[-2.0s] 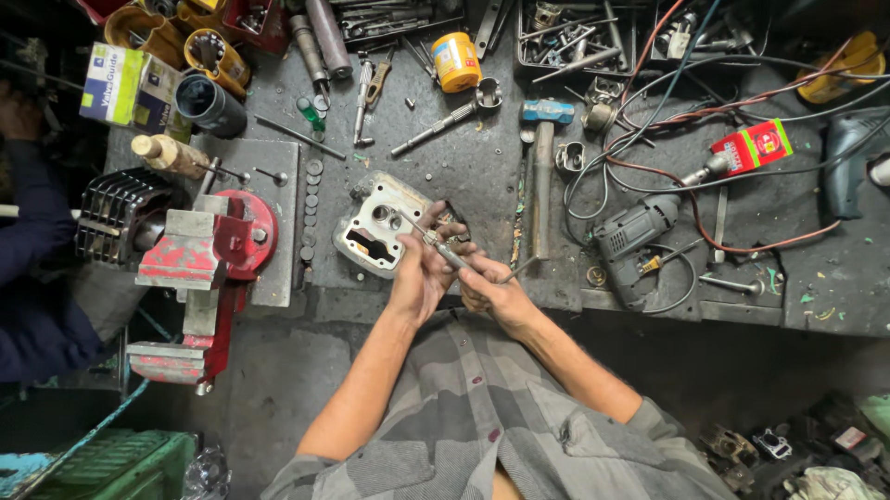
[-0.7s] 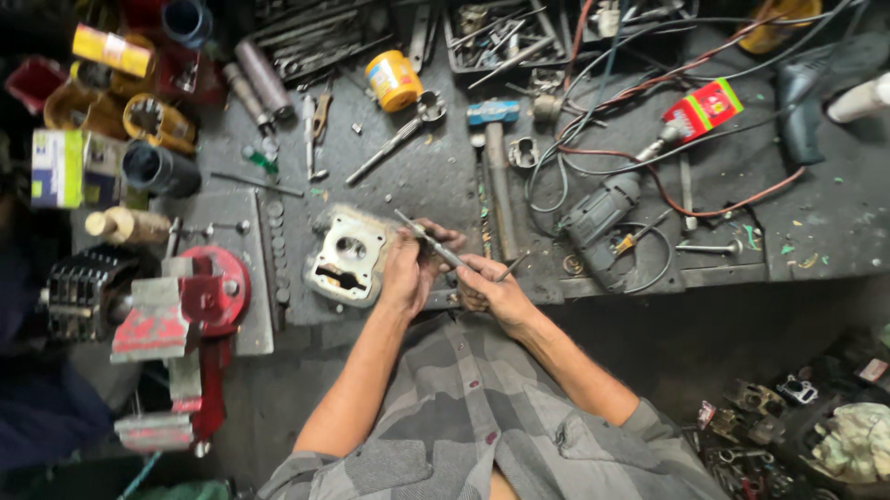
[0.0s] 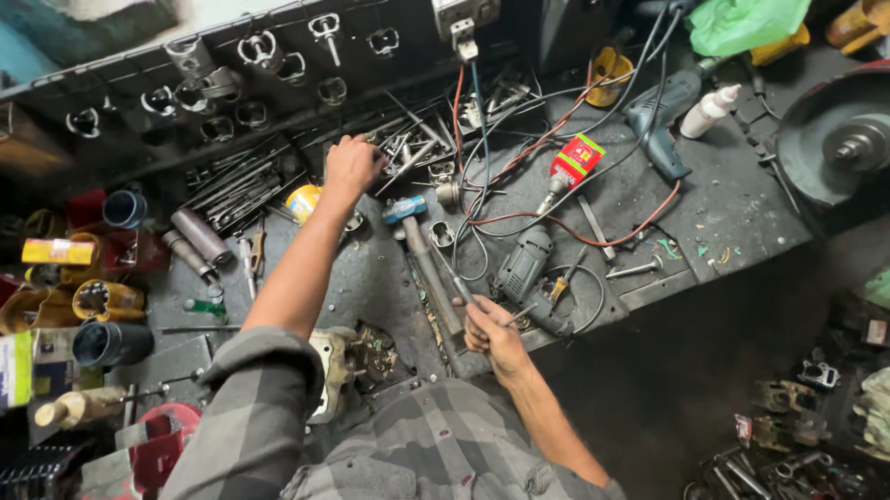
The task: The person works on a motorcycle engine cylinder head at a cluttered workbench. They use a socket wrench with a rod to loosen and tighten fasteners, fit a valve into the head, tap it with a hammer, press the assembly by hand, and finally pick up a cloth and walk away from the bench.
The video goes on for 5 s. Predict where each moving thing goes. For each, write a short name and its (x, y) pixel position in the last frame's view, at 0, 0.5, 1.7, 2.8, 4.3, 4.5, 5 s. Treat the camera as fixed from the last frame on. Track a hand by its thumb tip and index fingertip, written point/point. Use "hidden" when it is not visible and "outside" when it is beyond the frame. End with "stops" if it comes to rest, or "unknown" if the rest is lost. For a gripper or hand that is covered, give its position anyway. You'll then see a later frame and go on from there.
metal T-handle wrench with pilot rod: (464, 292) (466, 333) (369, 389) (396, 454) (320, 482) (326, 446) (328, 426)
small blue cutter ring: hidden hidden (303, 375) (367, 453) (295, 472) (303, 431) (291, 417)
left hand: (391, 161)/(383, 156) (347, 169)/(349, 172) (295, 388)/(311, 363) (369, 464)/(365, 441) outside/(252, 457) (260, 476)/(271, 438) (274, 441)/(279, 415)
right hand: (471, 308)/(455, 305) (468, 350)/(455, 344) (370, 401)/(365, 393) (411, 460)/(399, 469) (336, 494)/(322, 497) (337, 466)/(325, 458) (334, 443)/(328, 431)

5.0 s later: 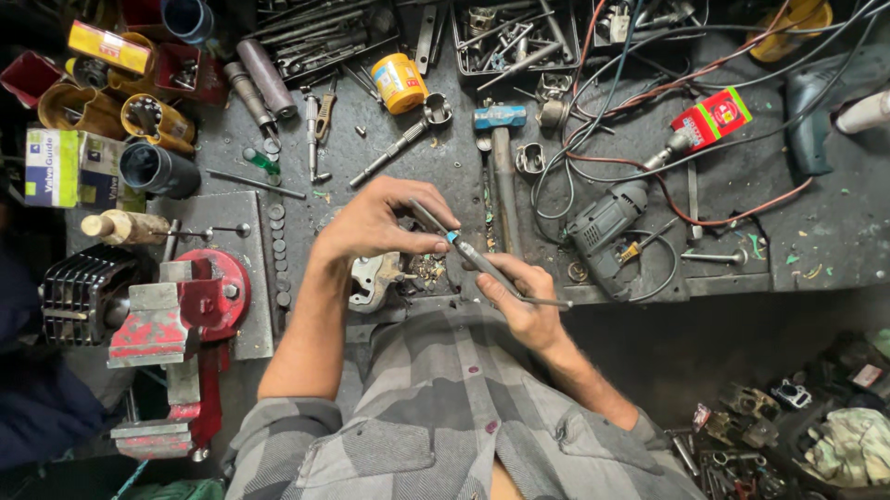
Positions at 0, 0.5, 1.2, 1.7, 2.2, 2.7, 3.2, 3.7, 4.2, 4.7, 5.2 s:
metal T-handle wrench with pilot rod: (478, 261) (474, 270) (470, 260) (474, 263) (478, 250) (489, 245) (499, 241) (493, 238) (506, 231) (519, 212) (516, 213)
small blue cutter ring: (452, 236) (443, 244) (438, 233) (437, 241) (444, 223) (456, 218) (477, 208) (471, 211) (491, 202) (503, 182) (506, 181)
left hand: (440, 252)/(451, 227) (424, 255)/(440, 240) (424, 237)/(444, 199) (419, 253)/(423, 235) (434, 227)/(447, 204) (417, 257)/(421, 269) (459, 195)/(448, 177) (448, 214)/(466, 120) (479, 198)/(472, 88) (487, 200)/(487, 99) (498, 193)/(493, 101)
right hand: (483, 278)/(475, 266) (475, 285)/(459, 276) (469, 277)/(461, 263) (470, 279)/(465, 266) (471, 263)/(469, 253) (479, 256)/(478, 248) (487, 248)/(484, 234) (486, 253)/(479, 238) (495, 242)/(489, 225) (509, 228)/(504, 209) (510, 227)/(506, 210)

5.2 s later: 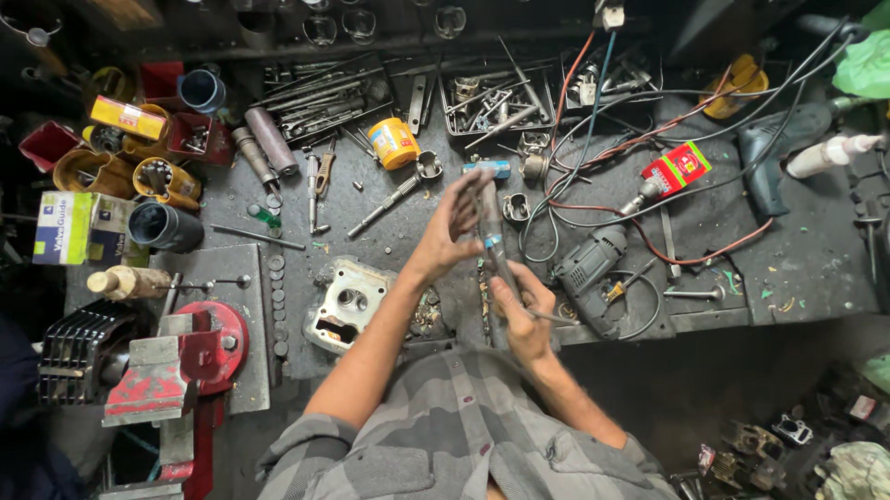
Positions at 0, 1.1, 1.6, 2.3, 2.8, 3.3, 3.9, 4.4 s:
metal T-handle wrench with pilot rod: (503, 269) (498, 266) (495, 272) (458, 257) (420, 235) (421, 215) (447, 196) (447, 196)
small blue cutter ring: (492, 242) (483, 237) (475, 241) (433, 237) (400, 214) (400, 193) (425, 184) (425, 184)
left hand: (485, 254)/(478, 172) (470, 233)/(463, 179) (468, 250)/(470, 228) (388, 232)/(376, 212) (341, 248)/(340, 236) (353, 237)/(355, 227) (308, 251)/(312, 244) (293, 309)/(289, 287)
right hand: (498, 283)/(494, 267) (486, 274)/(480, 261) (483, 269)/(489, 250) (450, 266)/(449, 238) (402, 251)/(401, 204) (415, 223)/(401, 186) (456, 160)/(454, 152) (447, 174)/(446, 170)

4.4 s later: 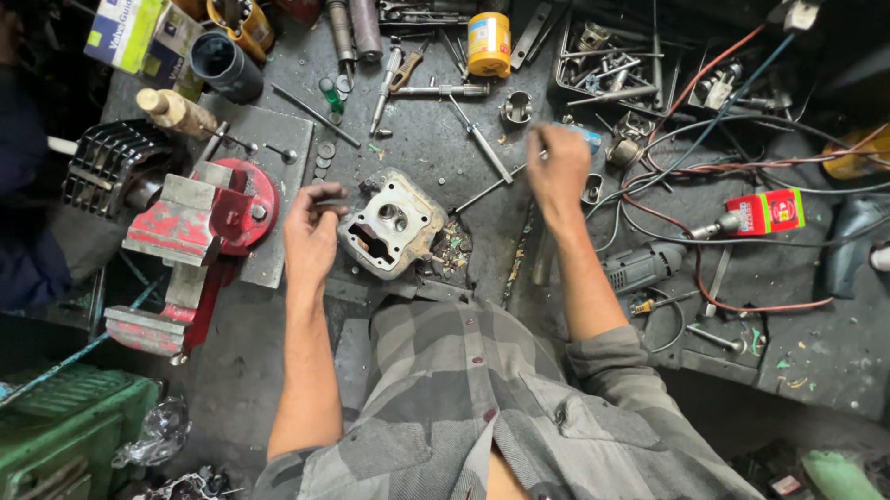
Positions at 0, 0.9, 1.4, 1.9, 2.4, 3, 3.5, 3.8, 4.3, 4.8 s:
aluminium cylinder head: (391, 225) (391, 225) (391, 225) (391, 225) (391, 225) (447, 293) (436, 297) (423, 315) (402, 321) (414, 292)
left hand: (332, 211)/(335, 189) (393, 296)/(396, 287) (338, 359)/(342, 345) (298, 358)/(285, 334) (442, 285)/(404, 220) (457, 351)/(431, 303) (454, 351)/(449, 337) (430, 374)/(420, 353) (402, 396)/(398, 365) (422, 363)/(399, 327)
right hand: (533, 134)/(534, 129) (454, 195)/(449, 187) (184, 185)/(172, 178) (303, 138)/(318, 126) (521, 285)/(527, 263) (493, 289)/(497, 276) (464, 317)/(470, 313) (445, 356)/(442, 346) (416, 357)/(409, 345) (419, 306)/(404, 299)

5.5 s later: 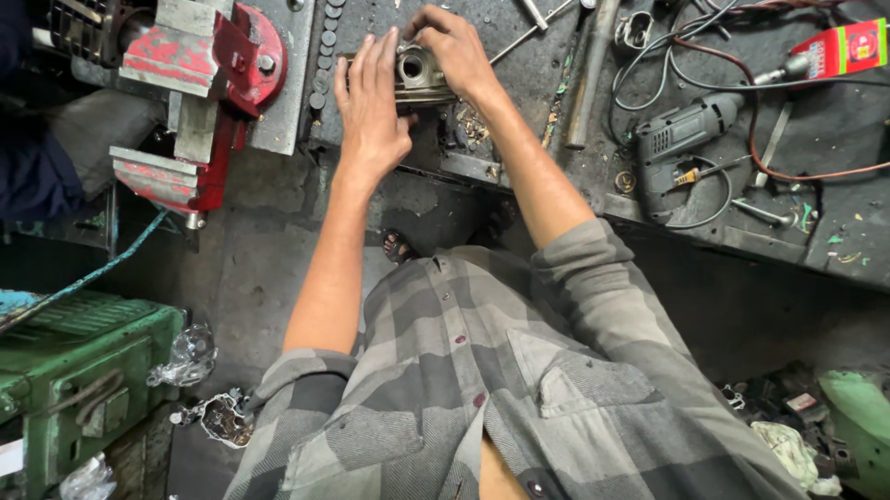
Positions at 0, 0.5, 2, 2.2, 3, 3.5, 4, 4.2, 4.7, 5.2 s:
aluminium cylinder head: (410, 75) (407, 73) (408, 79) (408, 78) (406, 75) (399, 108) (410, 129) (412, 126) (409, 124) (401, 120)
left hand: (404, 117)/(389, 33) (397, 110)/(388, 29) (420, 122)/(396, 41) (411, 117)/(395, 37) (435, 113)/(382, 28) (402, 149)/(389, 91) (395, 167)/(406, 88) (392, 155)/(409, 92) (385, 138)/(401, 95) (380, 145)/(344, 133)
right hand: (415, 31)/(404, 24) (417, 25)/(411, 21) (426, 37)/(404, 26) (423, 32)/(400, 15) (413, 29)/(392, 4) (423, 77)/(405, 44) (428, 96)/(413, 52) (432, 92)/(416, 51) (429, 89)/(412, 56) (425, 93)/(409, 63)

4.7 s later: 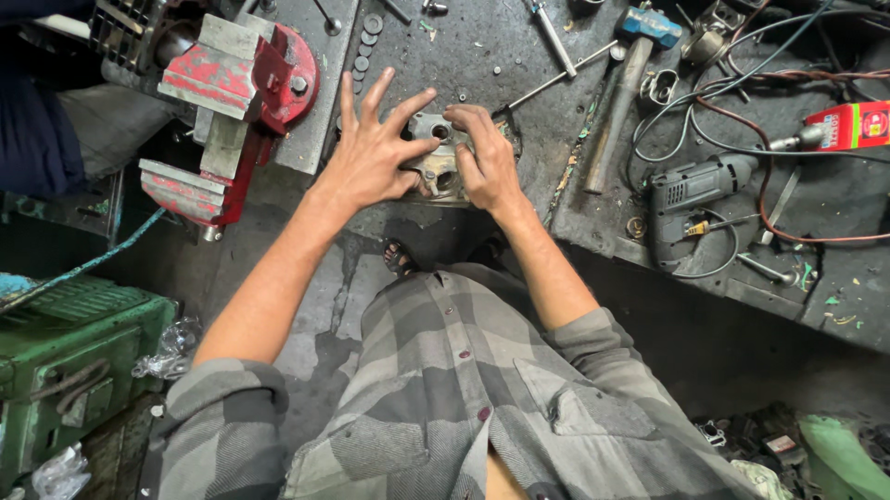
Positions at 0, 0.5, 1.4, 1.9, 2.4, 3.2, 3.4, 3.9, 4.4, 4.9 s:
metal T-handle wrench with pilot rod: (558, 44) (558, 44) (558, 44) (558, 44) (558, 44) (558, 44) (558, 44) (559, 46) (533, 157) (488, 158)
aluminium cylinder head: (432, 161) (424, 157) (421, 177) (427, 183) (430, 113) (430, 113) (430, 113) (430, 113) (465, 103) (460, 99)
small blue cutter ring: (538, 10) (538, 10) (538, 10) (538, 10) (538, 10) (538, 10) (538, 10) (545, 19) (506, 128) (467, 128)
left hand: (412, 183)/(433, 146) (408, 193)/(373, 175) (419, 209)/(421, 200) (428, 210)/(423, 196) (427, 19)/(407, 63) (330, 99)/(329, 85) (327, 78)/(326, 66) (393, 61)/(378, 43) (430, 42)/(405, 16) (407, 44)/(395, 23)
right hand: (463, 146)/(450, 114) (458, 149)/(446, 120) (428, 195)/(425, 177) outside (651, 202)/(644, 196) outside outside (558, 40)/(570, 16) (521, 149)/(525, 102) (468, 131)/(458, 92)

